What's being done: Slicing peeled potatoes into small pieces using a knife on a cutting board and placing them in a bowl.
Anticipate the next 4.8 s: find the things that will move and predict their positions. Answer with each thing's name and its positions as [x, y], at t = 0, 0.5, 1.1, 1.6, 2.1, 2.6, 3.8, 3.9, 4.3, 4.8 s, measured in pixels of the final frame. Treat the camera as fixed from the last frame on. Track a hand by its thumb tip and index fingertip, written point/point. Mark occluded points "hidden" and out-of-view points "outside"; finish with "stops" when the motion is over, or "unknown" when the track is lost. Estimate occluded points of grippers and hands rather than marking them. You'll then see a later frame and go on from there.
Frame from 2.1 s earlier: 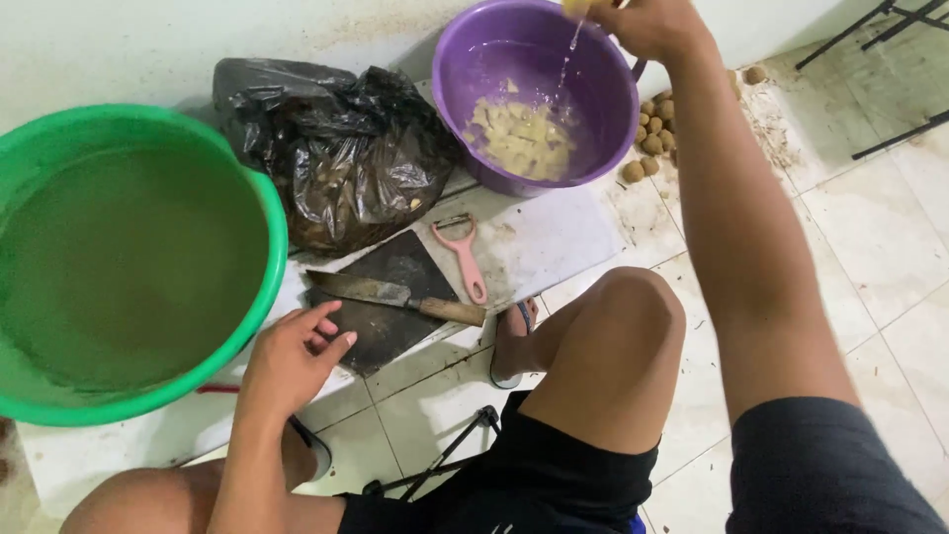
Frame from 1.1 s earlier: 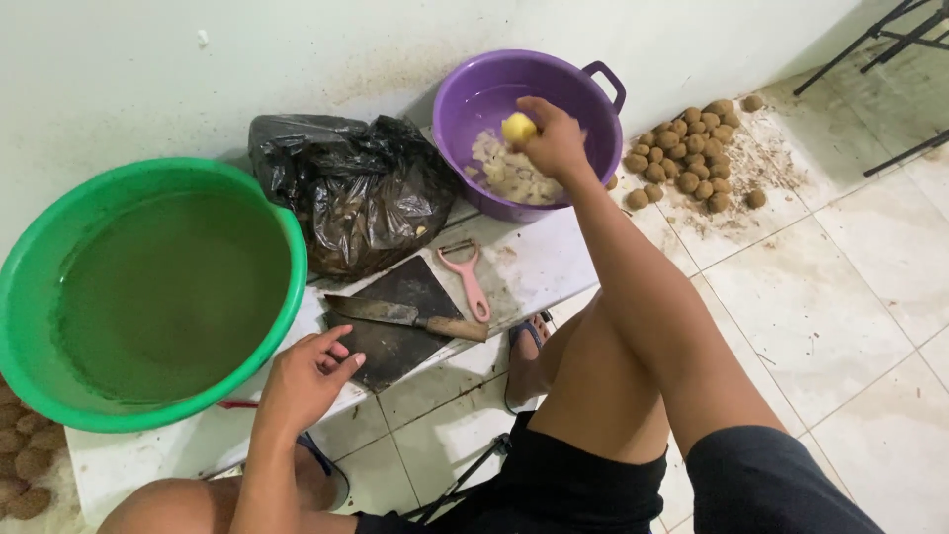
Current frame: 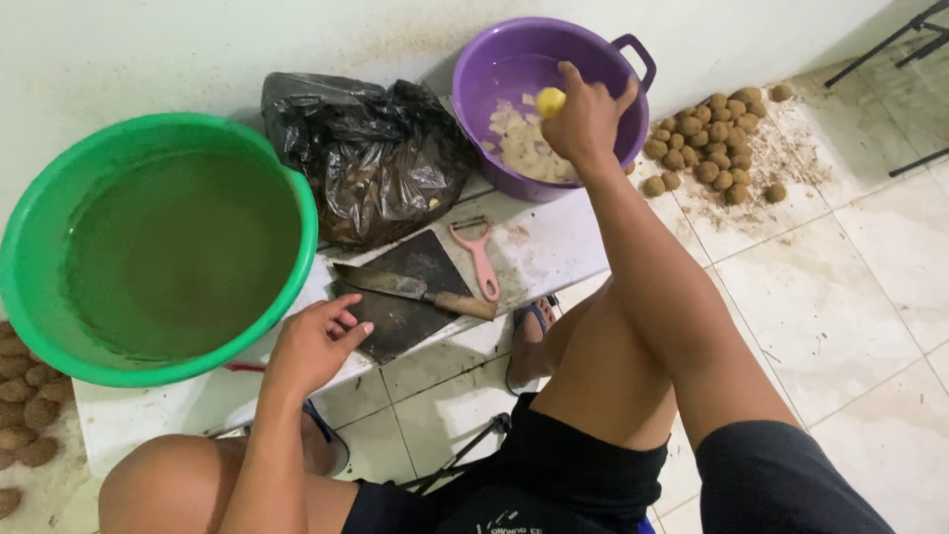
wooden-handled kitchen knife: [414, 289] [414, 289] [414, 289] [414, 289] [395, 264] [412, 258] [406, 265] [406, 263] [384, 280] [382, 285]
peeled yellow potato: [552, 102] [543, 101] [438, 179] [358, 298] [368, 304] [364, 293] [371, 277] [369, 280] [368, 278] [360, 280]
left hand: [363, 332]/[356, 302] [367, 334]/[360, 303] [363, 316]/[356, 288] [363, 323]/[352, 295] [372, 329]/[354, 287] [361, 319]/[348, 283] [362, 294]/[348, 259] [366, 291]/[352, 263] [362, 294]/[349, 267] [325, 291]/[332, 240]
right hand: [528, 117]/[553, 76] [547, 115]/[555, 70] [452, 200]/[440, 161] [360, 309]/[358, 301] [421, 287]/[418, 259] [451, 279]/[448, 257] [429, 309]/[435, 283] [427, 308]/[434, 283] [406, 328]/[411, 305] [398, 335]/[404, 309]

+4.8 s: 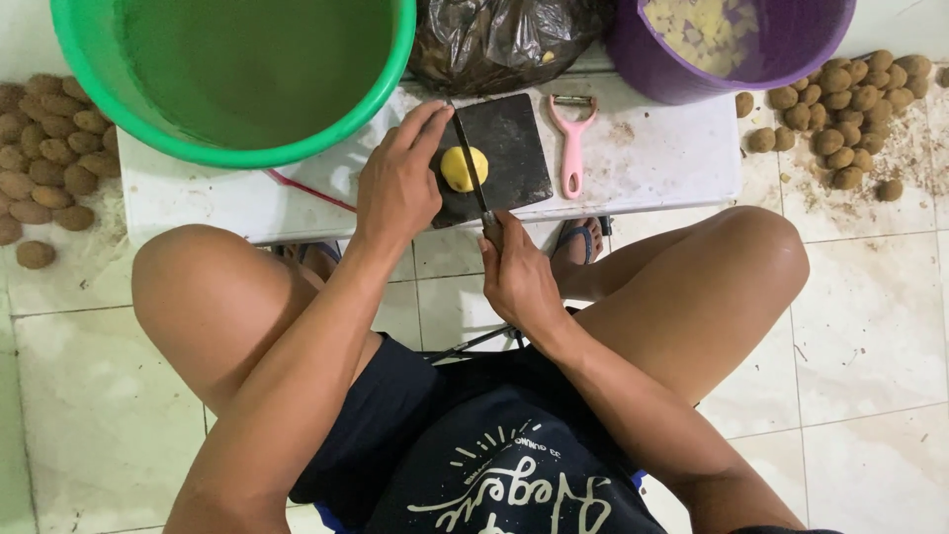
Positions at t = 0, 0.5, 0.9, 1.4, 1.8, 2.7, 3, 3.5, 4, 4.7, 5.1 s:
wooden-handled kitchen knife: [476, 181] [466, 182] [468, 183] [464, 182] [463, 185] [471, 185] [470, 178] [483, 170] [461, 171] [455, 175] [452, 176]
left hand: [422, 166]/[449, 109] [426, 162]/[458, 118] [434, 159]/[456, 125] [433, 151]/[453, 127] [438, 155]/[451, 131] [459, 189]/[442, 157] [468, 194]/[449, 155] [446, 189]/[449, 148] [419, 158]/[442, 118] [422, 167]/[455, 128] [423, 167]/[447, 127]

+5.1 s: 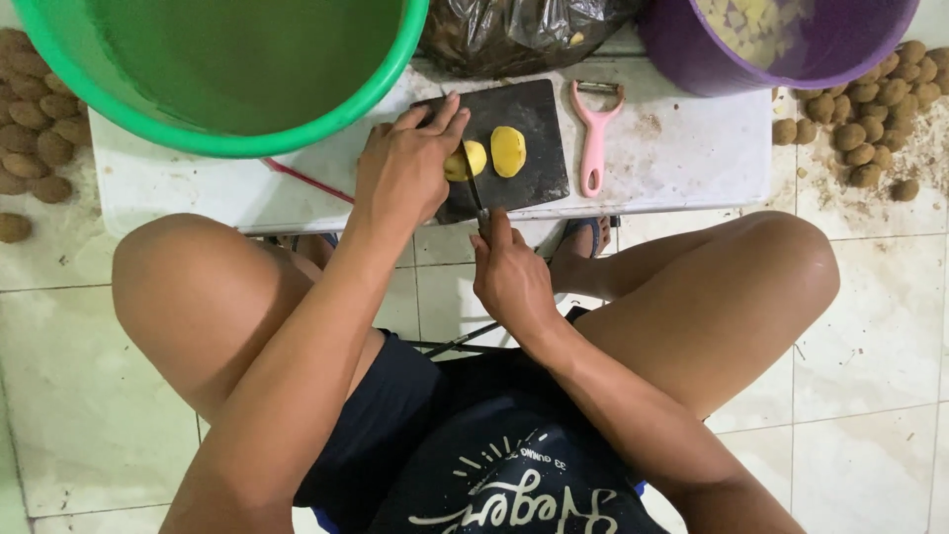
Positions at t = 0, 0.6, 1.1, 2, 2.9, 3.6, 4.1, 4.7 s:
wooden-handled kitchen knife: [472, 178] [473, 184] [517, 154] [485, 171] [478, 172] [480, 176] [488, 166] [547, 133]
left hand: [434, 157]/[461, 115] [434, 168]/[444, 104] [437, 173]/[475, 140] [428, 165]/[435, 90] [430, 161]/[454, 93] [431, 164]/[456, 103] [446, 168]/[446, 111] [469, 173]/[488, 150]
right hand: [476, 242]/[500, 208] [478, 240]/[495, 217] [514, 216]/[527, 195] [493, 232]/[506, 207] [487, 234]/[505, 201] [489, 231]/[503, 207] [500, 227]/[513, 208] [544, 204]/[556, 184]

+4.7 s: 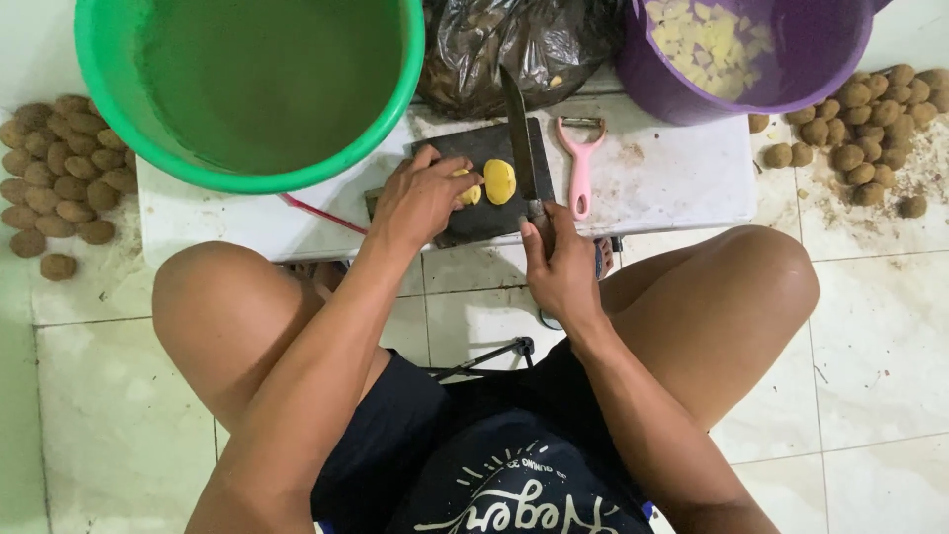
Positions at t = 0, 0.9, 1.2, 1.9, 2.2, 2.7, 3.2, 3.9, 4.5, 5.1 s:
wooden-handled kitchen knife: [526, 163] [543, 158] [538, 160] [498, 198] [495, 202] [490, 203] [487, 205] [488, 202] [526, 190] [507, 212]
peeled yellow potato: [467, 190] [421, 152] stops
peeled potato half: [498, 181] [504, 181] [483, 181] [480, 190] [478, 190] [478, 190] [478, 190] [480, 192] stops
left hand: [462, 203]/[478, 181] [505, 203]/[514, 171] [480, 194]/[467, 180] [465, 201]/[469, 146] [452, 199]/[481, 141] [452, 201]/[477, 147] [451, 198]/[470, 153] [467, 205]/[462, 184] [475, 204]/[483, 174] [476, 207]/[481, 170]
right hand: [527, 226]/[539, 209] [541, 219]/[554, 201] [539, 221]/[551, 203] [501, 250]/[518, 233] [497, 252]/[512, 235] [494, 254]/[509, 234] [490, 254]/[505, 235] [496, 251]/[508, 236] [524, 243]/[539, 230] [517, 267]/[533, 253]

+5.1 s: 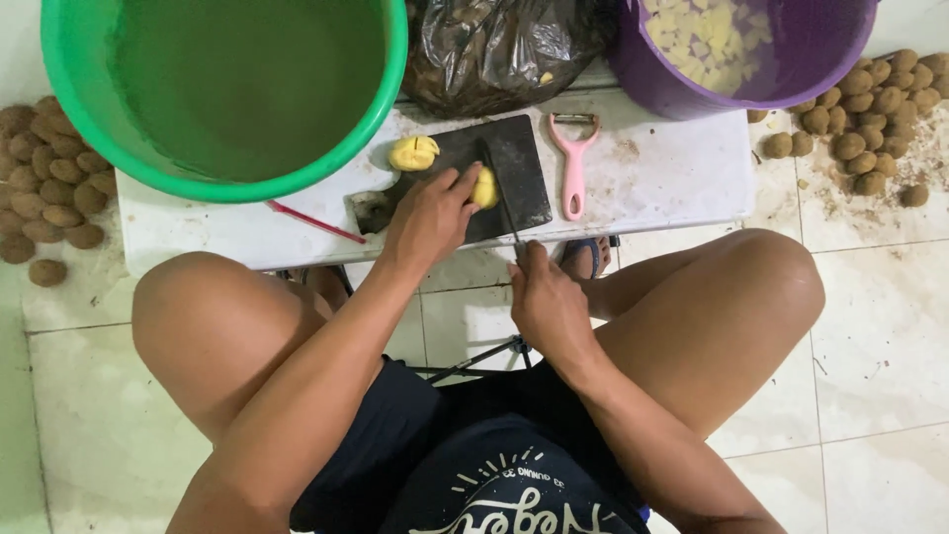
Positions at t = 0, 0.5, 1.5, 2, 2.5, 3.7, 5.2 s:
left hand: [472, 203]/[477, 166] [470, 206]/[467, 174] [446, 190]/[469, 142] [458, 192]/[488, 144] [456, 194]/[486, 147] [471, 196]/[481, 148] [480, 205]/[473, 153]
right hand: [514, 264]/[531, 249] [507, 257]/[520, 241] [496, 256]/[511, 240] [496, 262]/[510, 244] [493, 264]/[512, 242] [496, 261]/[510, 246] [501, 252]/[512, 237]

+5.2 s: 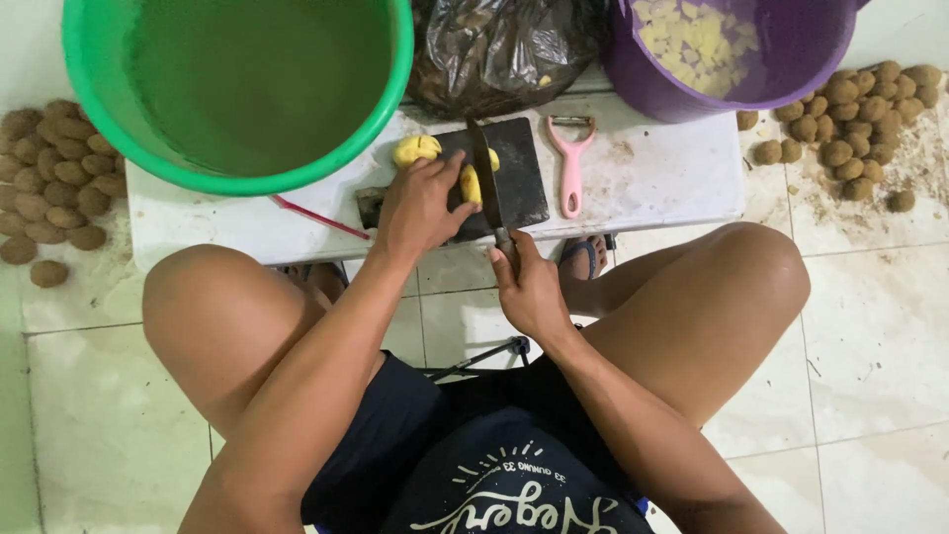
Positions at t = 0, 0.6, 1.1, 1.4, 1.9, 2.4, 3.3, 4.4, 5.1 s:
wooden-handled kitchen knife: [489, 197] [499, 202] [499, 209] [523, 196] [551, 179] [549, 178] [552, 180] [543, 177] [541, 179]
left hand: [471, 206]/[463, 155] [469, 199]/[469, 156] [462, 196]/[464, 158] [471, 190]/[474, 155] [485, 163]/[482, 154] [493, 153]/[481, 158] [482, 165]/[479, 167] [481, 202]/[479, 186] [462, 200]/[484, 187]
right hand: [493, 251]/[503, 237] [515, 233]/[493, 235] [521, 233]/[496, 237] [544, 219]/[511, 222] [566, 209]/[536, 206] [563, 209]/[537, 206] [562, 214]/[538, 212] [554, 214]/[532, 213] [551, 216]/[531, 214]

